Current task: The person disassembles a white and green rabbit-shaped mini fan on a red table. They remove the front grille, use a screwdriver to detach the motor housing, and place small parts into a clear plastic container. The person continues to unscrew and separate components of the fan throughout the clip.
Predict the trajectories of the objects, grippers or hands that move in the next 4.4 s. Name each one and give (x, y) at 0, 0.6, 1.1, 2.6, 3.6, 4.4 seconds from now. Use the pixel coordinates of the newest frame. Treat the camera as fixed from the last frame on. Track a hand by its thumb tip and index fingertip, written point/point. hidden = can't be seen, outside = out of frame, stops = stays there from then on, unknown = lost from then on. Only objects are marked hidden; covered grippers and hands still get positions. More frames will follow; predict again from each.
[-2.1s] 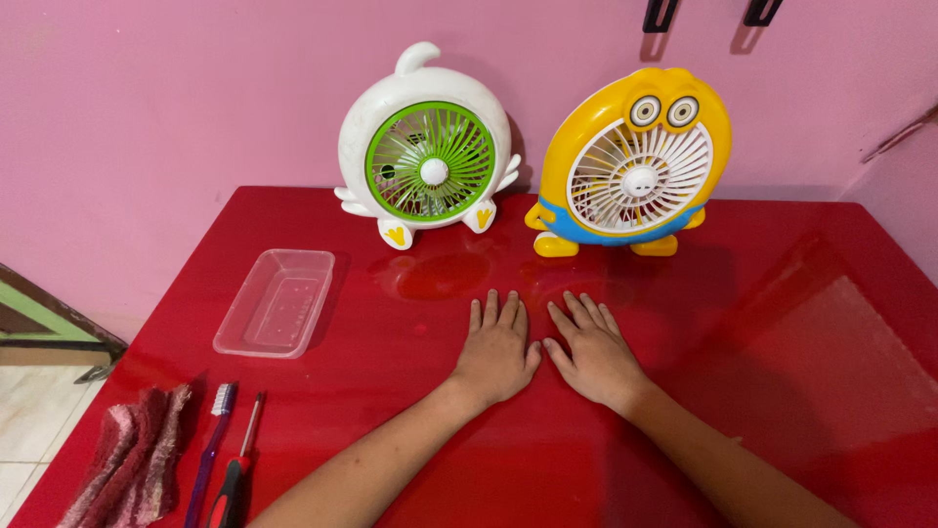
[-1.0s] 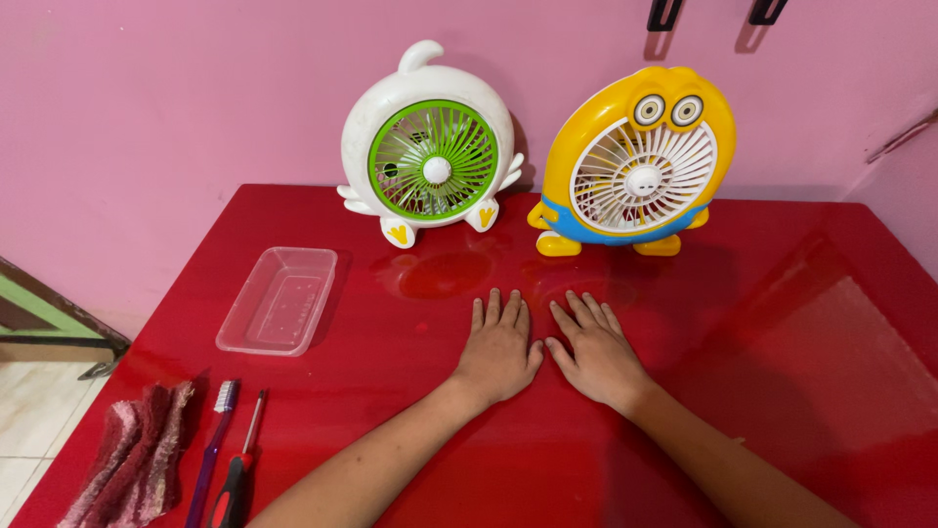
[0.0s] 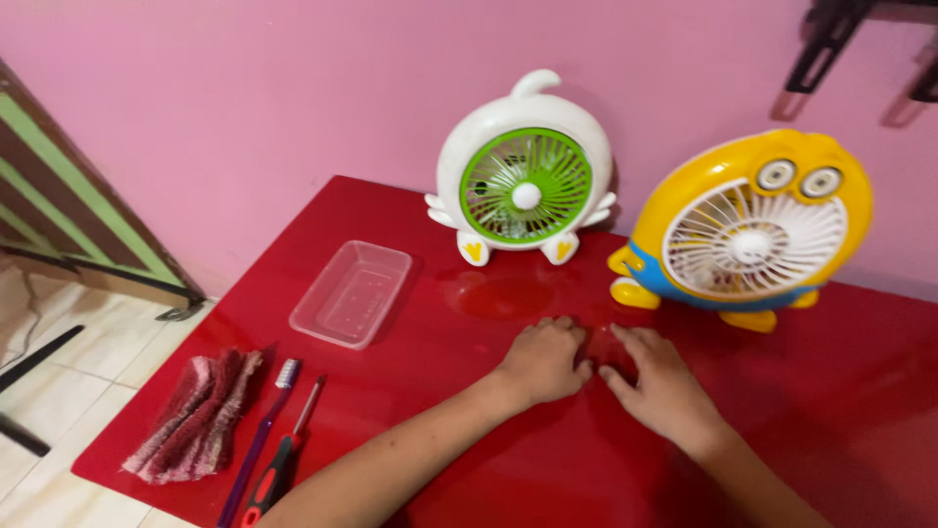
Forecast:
white rabbit-shaped mini fan: (523, 176) (546, 185) (548, 191) (565, 268) stops
round green fan grille: (525, 188) (525, 188) (552, 194) (571, 284) stops
small white fan cap: (526, 195) (526, 195) (552, 202) (579, 293) stops
left hand: (584, 371)/(575, 348) (493, 187)/(462, 135) (492, 183)/(457, 146) (529, 286)/(497, 211) (538, 323)/(551, 283) (531, 317)/(540, 284)
right hand: (607, 371)/(615, 326) (595, 208)/(668, 146) (592, 195)/(651, 149) (647, 269)/(676, 224) (563, 316)/(582, 289) (563, 317)/(586, 283)

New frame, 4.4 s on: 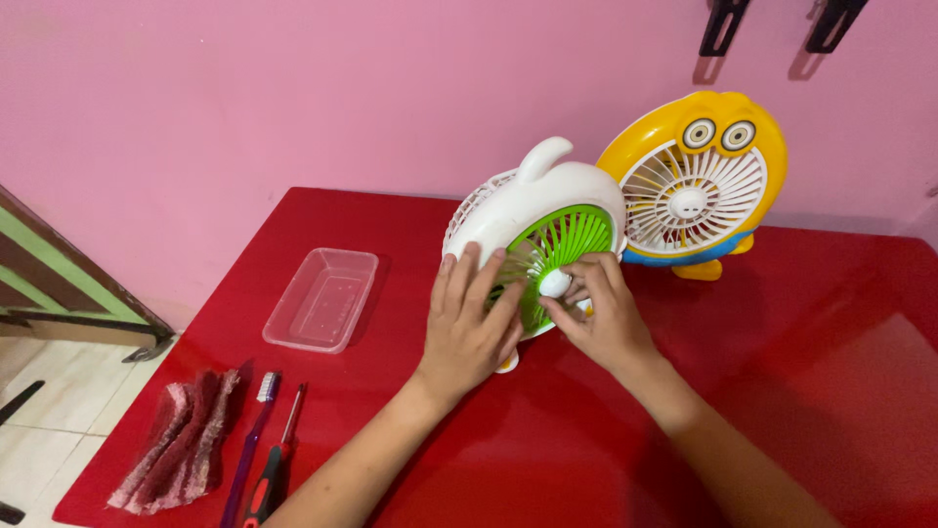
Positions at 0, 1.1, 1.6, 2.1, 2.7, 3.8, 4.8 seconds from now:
left hand: (518, 308)/(524, 276) (508, 299)/(504, 280) stops
right hand: (546, 303)/(564, 269) (552, 299)/(558, 285) (545, 295)/(561, 268) (544, 292)/(561, 270) (551, 301)/(547, 288) (546, 297)/(556, 274) (548, 297)/(561, 268)

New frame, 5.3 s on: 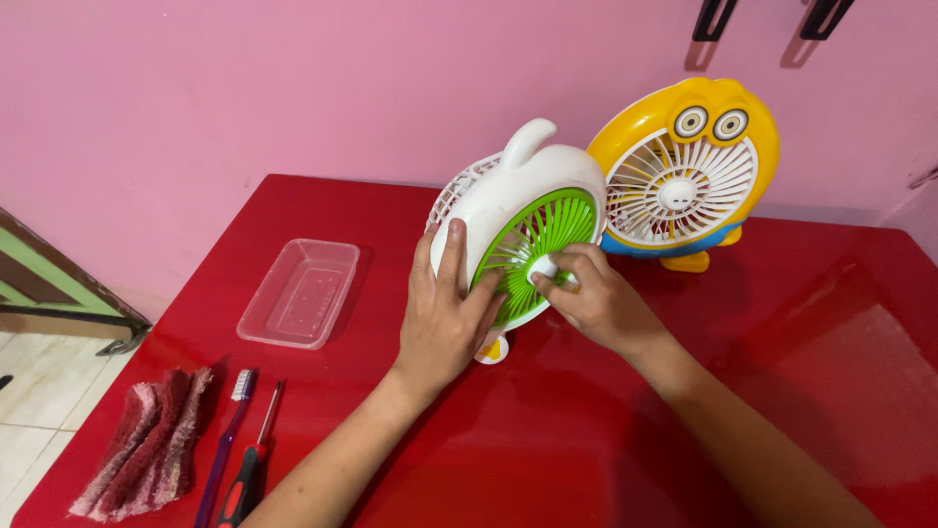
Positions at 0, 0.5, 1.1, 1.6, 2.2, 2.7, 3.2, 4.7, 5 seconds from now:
right hand: (547, 294)/(533, 278) (535, 288)/(537, 268) (537, 287)/(549, 260) (540, 293)/(535, 277) (541, 293)/(536, 280) (535, 287)/(553, 262) (533, 291)/(548, 257) (531, 279)/(551, 253) (536, 289)/(539, 272)

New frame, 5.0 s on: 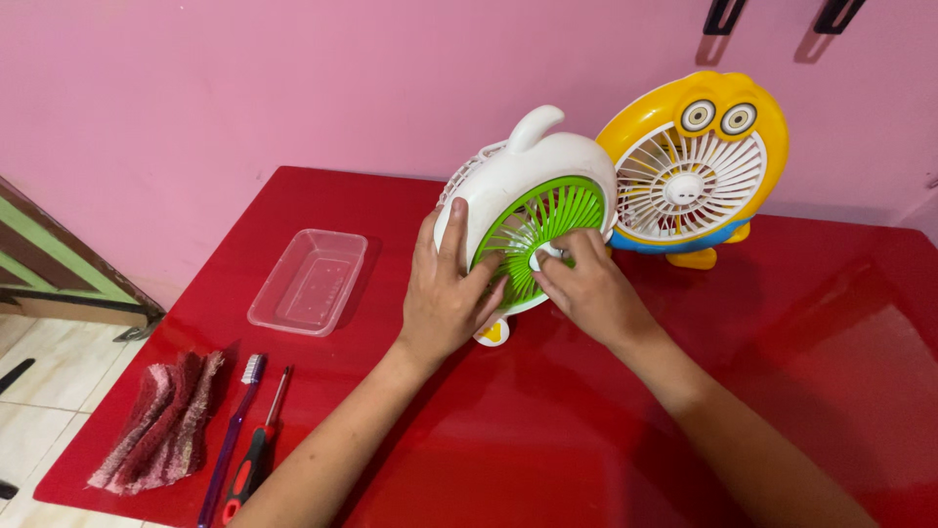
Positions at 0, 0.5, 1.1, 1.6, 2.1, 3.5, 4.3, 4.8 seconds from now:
small white fan cap: (544, 258) (544, 258) (545, 257) (545, 257) (544, 256) (545, 261) (551, 270) (373, 387)
left hand: (503, 277)/(493, 252) (503, 278)/(493, 253) (500, 278)/(493, 252) (500, 277)/(492, 252) (500, 278)/(492, 250) (499, 277)/(491, 253) (504, 289)/(497, 261) (396, 308)/(396, 288)
right hand: (538, 279)/(542, 262) (536, 275)/(547, 256) (543, 281)/(536, 263) (539, 281)/(540, 254) (540, 282)/(538, 254) (537, 281)/(542, 247) (559, 299)/(544, 256) (413, 399)/(392, 363)

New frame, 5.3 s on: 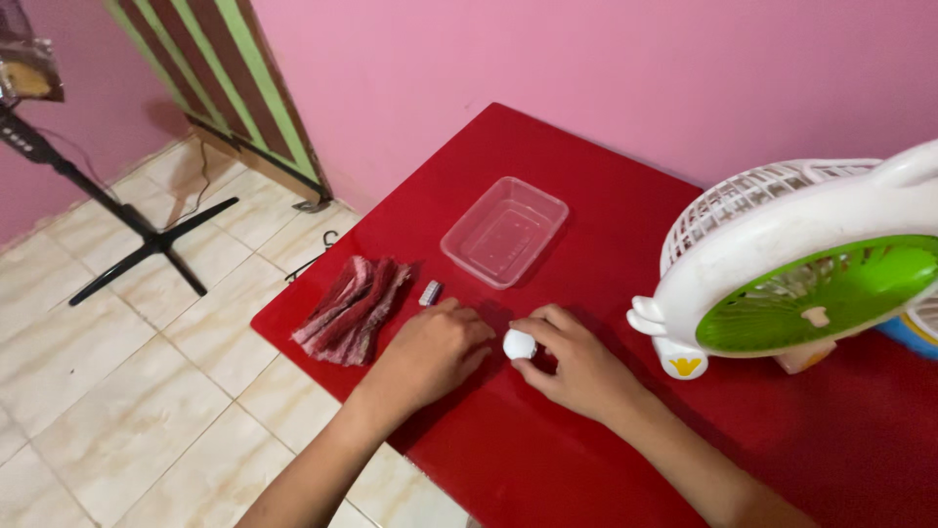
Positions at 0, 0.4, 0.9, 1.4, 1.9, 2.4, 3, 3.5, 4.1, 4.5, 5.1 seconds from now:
white rabbit-shaped mini fan: (806, 267) (806, 267) (806, 267) (806, 267) (806, 267) (806, 267) (806, 267) (796, 240) (795, 239) (797, 233) (809, 241)
round green fan grille: (818, 299) (818, 299) (818, 299) (818, 299) (818, 299) (818, 299) (818, 299) (800, 269) (784, 264) stops
small white fan cap: (519, 345) (700, 386) outside outside outside outside stops
left hand: (484, 357)/(486, 343) (636, 430)/(664, 381) outside outside outside outside (796, 366)/(827, 345) (761, 343)/(783, 317) (741, 295)/(771, 263) (728, 281)/(762, 245) (735, 279)/(770, 255)
right hand: (518, 364)/(513, 329) (675, 411)/(673, 369) outside outside outside outside (894, 371)/(926, 331) (861, 306)/(928, 267) (860, 310)/(890, 298) (867, 314)/(884, 298) (880, 315)/(894, 301)

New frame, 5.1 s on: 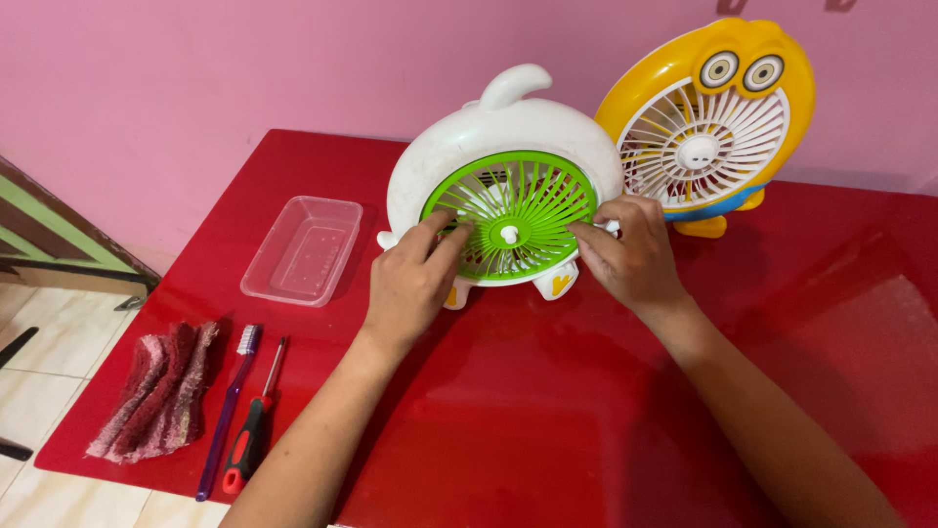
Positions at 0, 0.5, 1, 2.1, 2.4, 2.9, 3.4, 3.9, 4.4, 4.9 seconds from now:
round green fan grille: (509, 221) (509, 223) (510, 227) (526, 238) (543, 247) (712, 349) outside outside outside outside
left hand: (455, 251)/(464, 224) (459, 249)/(462, 226) (461, 250)/(459, 229) (476, 274)/(469, 265) (490, 284)/(480, 277) (650, 349)/(649, 335) (892, 379)/(897, 363) (902, 381)/(902, 368) (902, 372)/(901, 362) (823, 363)/(825, 351)
right hand: (577, 238)/(574, 226) (581, 238)/(575, 226) (581, 240)/(579, 231) (598, 234)/(596, 230) (632, 241)/(628, 231) (814, 398)/(824, 349) outside outside outside outside

